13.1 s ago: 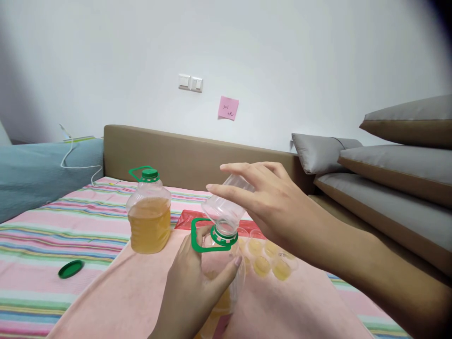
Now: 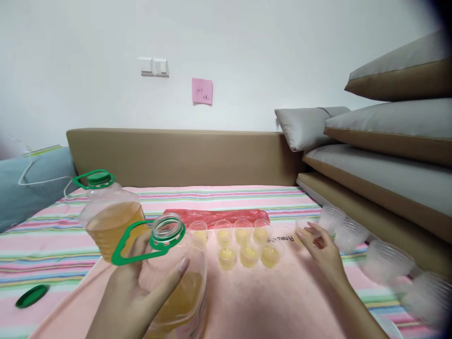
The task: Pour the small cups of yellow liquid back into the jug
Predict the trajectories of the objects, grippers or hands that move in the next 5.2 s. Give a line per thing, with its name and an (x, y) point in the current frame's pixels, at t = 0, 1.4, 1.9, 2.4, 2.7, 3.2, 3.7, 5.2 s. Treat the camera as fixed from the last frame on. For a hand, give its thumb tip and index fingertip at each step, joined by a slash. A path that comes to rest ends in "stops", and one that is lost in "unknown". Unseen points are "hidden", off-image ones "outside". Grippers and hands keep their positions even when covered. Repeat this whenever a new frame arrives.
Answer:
small clear plastic cup: (304, 234) (198, 211) (192, 209) (196, 206) (197, 205) (197, 202) (196, 204) (181, 201)
left hand: (183, 254)/(170, 225) (183, 254)/(151, 220) (183, 255)/(146, 216) (185, 257)/(170, 223) stops
right hand: (300, 232)/(307, 224) (182, 229)/(192, 198) (180, 229)/(184, 197) (185, 226)/(190, 186) (187, 224)/(188, 184) (189, 222)/(187, 184) (194, 221)/(182, 184) (197, 211)/(161, 184)

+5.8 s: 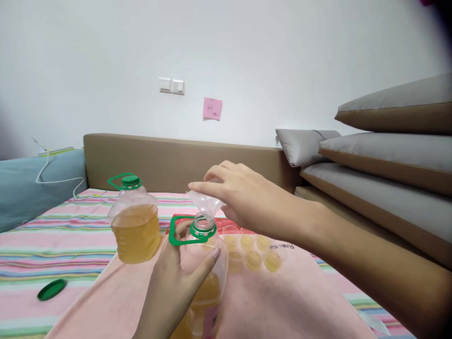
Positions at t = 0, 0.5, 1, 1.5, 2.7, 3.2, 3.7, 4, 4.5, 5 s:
small clear plastic cup: (208, 201) (207, 200) (206, 200) (197, 202) (200, 202) (194, 204) (199, 200) (206, 200) (213, 200) (211, 199)
left hand: (211, 242)/(198, 222) (212, 242)/(200, 224) (212, 242)/(199, 223) (212, 242)/(196, 222) (212, 240)/(197, 221) (209, 242)/(192, 222) (203, 245)/(189, 221) (203, 247)/(189, 223) stops
right hand: (231, 197)/(194, 196) (232, 194)/(192, 194) (233, 193)/(191, 195) (218, 198)/(187, 205) (221, 189)/(189, 197) (217, 191)/(183, 194) (220, 203)/(192, 186) (220, 215)/(205, 193) (220, 219)/(216, 198) (225, 212)/(207, 191)

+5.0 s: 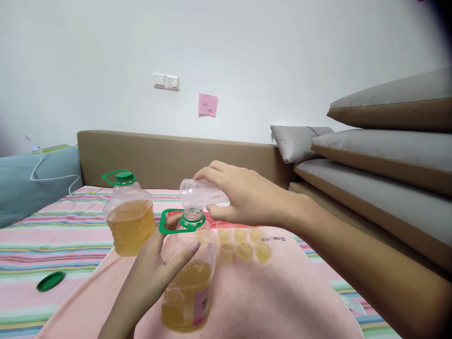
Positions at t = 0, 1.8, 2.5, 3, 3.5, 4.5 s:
small clear plastic cup: (200, 194) (432, 252) (406, 268) (398, 276) stops
right hand: (212, 206)/(196, 186) (422, 255)/(434, 252) (396, 269)/(417, 271) (410, 290)/(438, 260) (374, 296)/(388, 293) (266, 256)/(273, 242)

